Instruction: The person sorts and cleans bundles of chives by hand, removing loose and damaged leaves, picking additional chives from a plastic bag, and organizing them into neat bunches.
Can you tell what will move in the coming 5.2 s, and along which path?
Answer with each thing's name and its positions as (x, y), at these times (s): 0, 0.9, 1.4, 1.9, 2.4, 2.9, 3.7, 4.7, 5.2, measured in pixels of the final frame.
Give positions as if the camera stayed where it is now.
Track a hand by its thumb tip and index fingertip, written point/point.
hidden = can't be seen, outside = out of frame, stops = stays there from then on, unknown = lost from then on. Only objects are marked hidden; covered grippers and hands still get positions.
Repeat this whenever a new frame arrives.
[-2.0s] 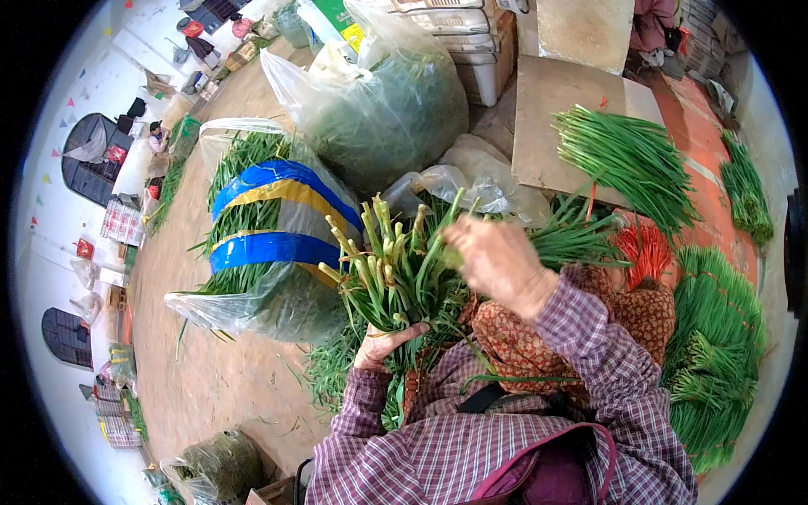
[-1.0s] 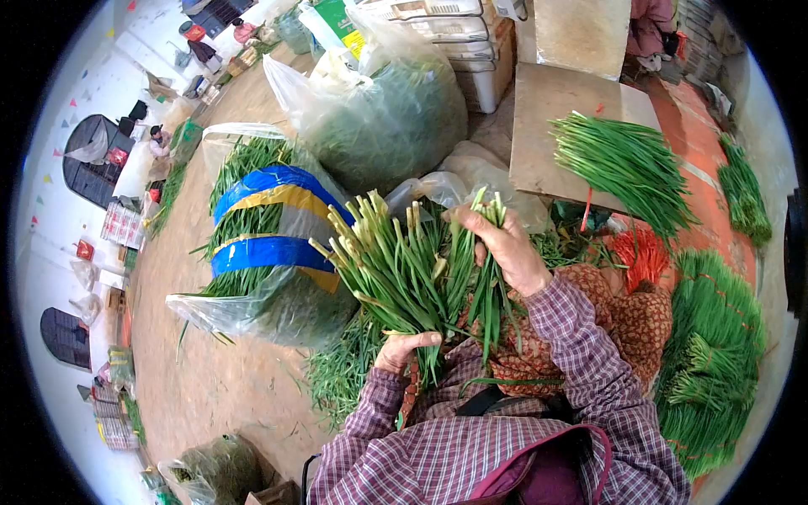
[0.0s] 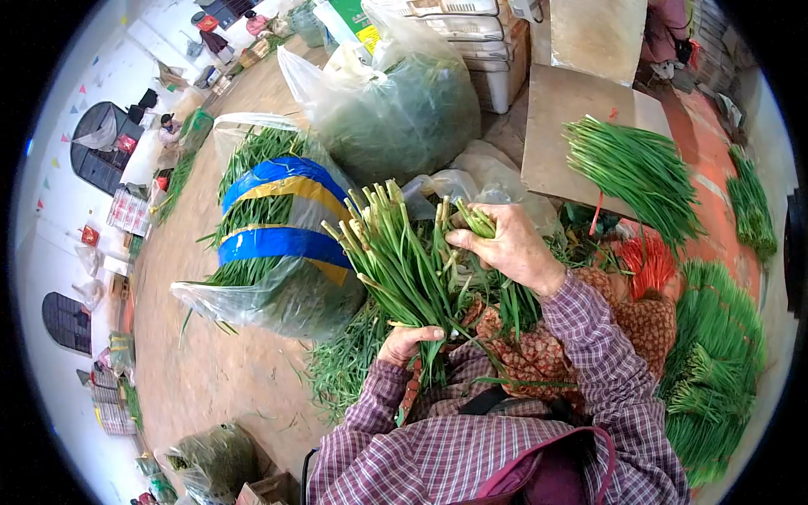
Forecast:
bunch of green chives: (401, 270) (407, 268) (378, 265) (400, 267) (403, 269) (407, 270) (366, 264) (365, 253) (396, 258)
bunch of green chives: (505, 271) (502, 248) (526, 267) (525, 250) (526, 239) (489, 264) (592, 241) (502, 290) (527, 249)
left hand: (437, 329)/(444, 314) (446, 324)/(441, 303) (412, 310)/(423, 299) (425, 325)/(435, 310) (425, 331)/(434, 312) (432, 324)/(445, 314) (399, 306)/(402, 283) (405, 298)/(411, 286) (431, 311)/(431, 290)
right hand: (453, 241)/(459, 225) (452, 250)/(467, 233) (504, 243)/(516, 247) (479, 229)/(474, 205) (496, 191)/(499, 183) (452, 224)/(450, 227) (616, 153)/(602, 159) (488, 236)/(485, 235) (504, 186)/(494, 183)

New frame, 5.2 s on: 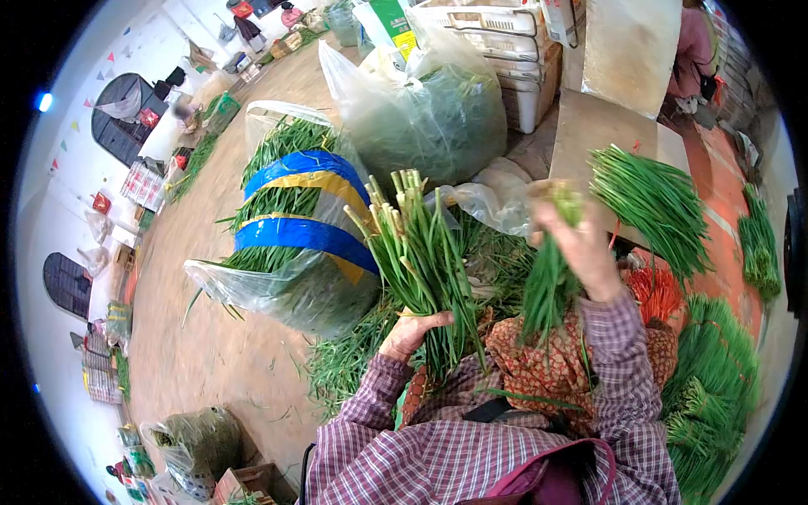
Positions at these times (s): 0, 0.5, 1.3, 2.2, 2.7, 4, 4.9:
bunch of green chives: (419, 263) (419, 266) (431, 261) (445, 257) (451, 249) (443, 253) (428, 259)
bunch of green chives: (553, 265) (579, 233) (571, 259) (571, 248) (517, 254) (557, 278) (566, 262)
left hand: (448, 318)/(449, 297) (451, 321)/(451, 310) (460, 307)/(454, 286) (465, 305)/(464, 292) (462, 294)/(459, 276) (468, 299)/(465, 284) (447, 301)/(446, 290)
right hand: (539, 204)/(529, 200) (620, 158)/(605, 156) (606, 189)/(599, 185) (559, 180)/(567, 176) (477, 233)/(482, 222) (523, 216)/(524, 211) (545, 188)/(550, 184)

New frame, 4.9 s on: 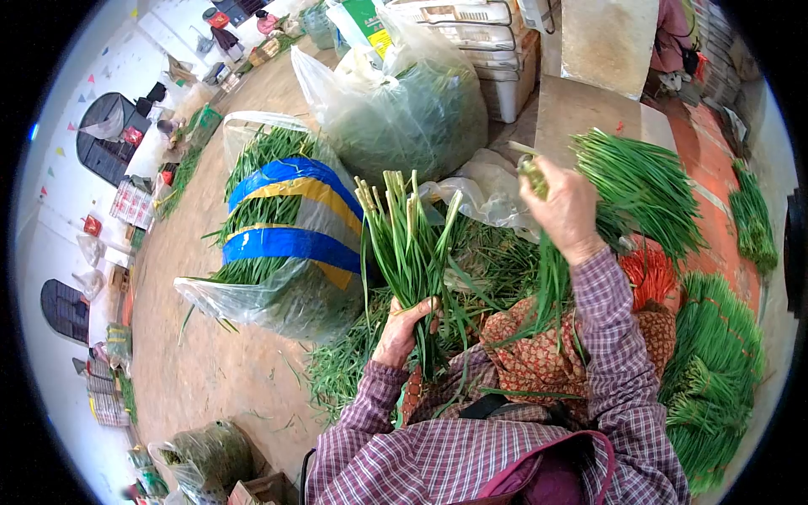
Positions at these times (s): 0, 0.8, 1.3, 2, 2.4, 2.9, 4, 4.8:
bunch of green chives: (410, 259) (421, 254) (411, 258) (421, 258) (403, 259) (426, 257) (386, 252) (421, 253)
bunch of green chives: (552, 252) (501, 290) (549, 259) (515, 278) (564, 247) (505, 276) (572, 260) (512, 268)
left hand: (433, 300)/(431, 290) (450, 299)/(445, 286) (435, 297)/(431, 287) (437, 301)/(446, 299) (424, 300)/(429, 293) (453, 305)/(452, 288) (404, 278)/(416, 269) (440, 295)/(443, 289)
right hand: (524, 178)/(529, 173) (451, 246)/(461, 228) (512, 195)/(519, 185) (469, 233)/(466, 226) (556, 164)/(562, 158) (469, 228)/(466, 205) (611, 186)/(605, 172) (477, 198)/(484, 204)

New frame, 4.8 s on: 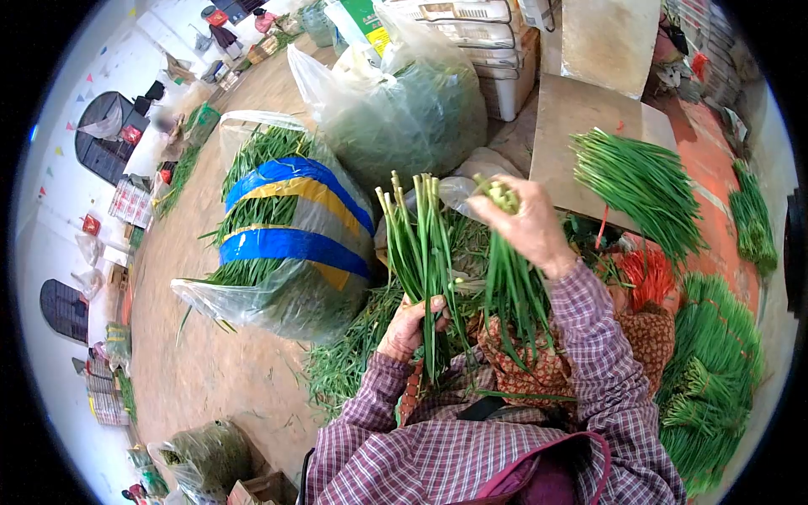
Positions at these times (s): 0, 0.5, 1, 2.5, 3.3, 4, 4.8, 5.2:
bunch of green chives: (419, 255) (412, 255) (403, 260) (433, 243) (425, 251) (451, 233) (455, 242) (459, 249)
bunch of green chives: (511, 271) (493, 299) (565, 239) (489, 285) (502, 280) (522, 271) (541, 266) (517, 268)
left hand: (439, 297)/(442, 291) (431, 287)/(436, 282) (425, 285)/(428, 278) (449, 252)/(451, 239) (438, 239)/(429, 228) (482, 236)/(471, 219) (483, 251)/(477, 248) (479, 242)/(479, 233)
right hand: (477, 201)/(484, 206) (448, 274)/(448, 258) (608, 154)/(596, 144) (475, 228)/(470, 212) (500, 216)/(500, 214) (519, 209)/(519, 206) (527, 203)/(528, 189) (493, 209)/(497, 203)

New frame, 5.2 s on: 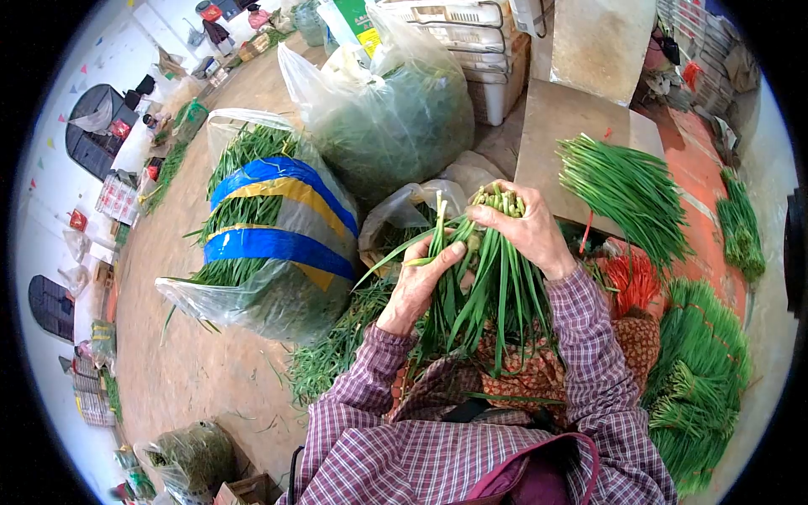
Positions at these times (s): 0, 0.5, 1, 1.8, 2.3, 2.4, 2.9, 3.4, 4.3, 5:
bunch of green chives: (442, 252) (382, 261) hidden hidden hidden hidden hidden hidden hidden hidden
bunch of green chives: (499, 271) (535, 242) (473, 274) (502, 281) (497, 296) (498, 303) (488, 265) (512, 280) (527, 317) (525, 316)
left hand: (461, 246)/(461, 237) (389, 232)/(403, 226) (449, 237)/(447, 225) (462, 248)/(448, 148) (515, 268)/(508, 214) (516, 272)/(512, 224) (503, 226)/(485, 183) (608, 323)/(626, 296) (588, 387)/(600, 374) (582, 391)/(600, 378)
right hand: (476, 213)/(481, 207) (556, 172)/(560, 170) (449, 214)/(451, 204) (503, 202)/(504, 194) (469, 210)/(475, 200) (472, 205)/(478, 199) (461, 296)/(508, 186) (525, 322)/(542, 266) (583, 329)/(573, 322) (574, 343)/(581, 335)

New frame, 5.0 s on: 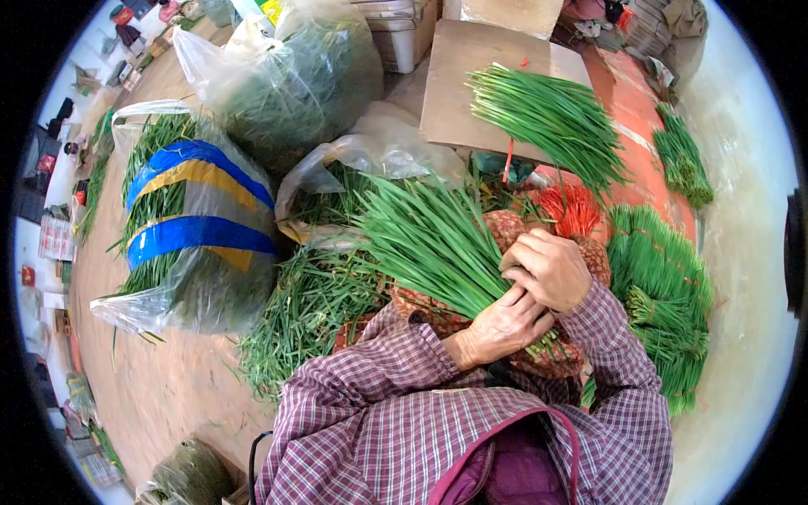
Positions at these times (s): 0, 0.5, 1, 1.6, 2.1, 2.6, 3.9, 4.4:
left hand: (532, 330)/(550, 312) (532, 337)/(535, 324) (529, 337)/(538, 322) (526, 344)/(534, 327) stops
right hand: (510, 277)/(516, 267) (521, 178)/(529, 169) (467, 177)/(460, 170) (452, 195)/(456, 182) (468, 123)/(478, 116) (447, 201)/(444, 187) (482, 253)/(475, 247) (451, 224)/(454, 208)

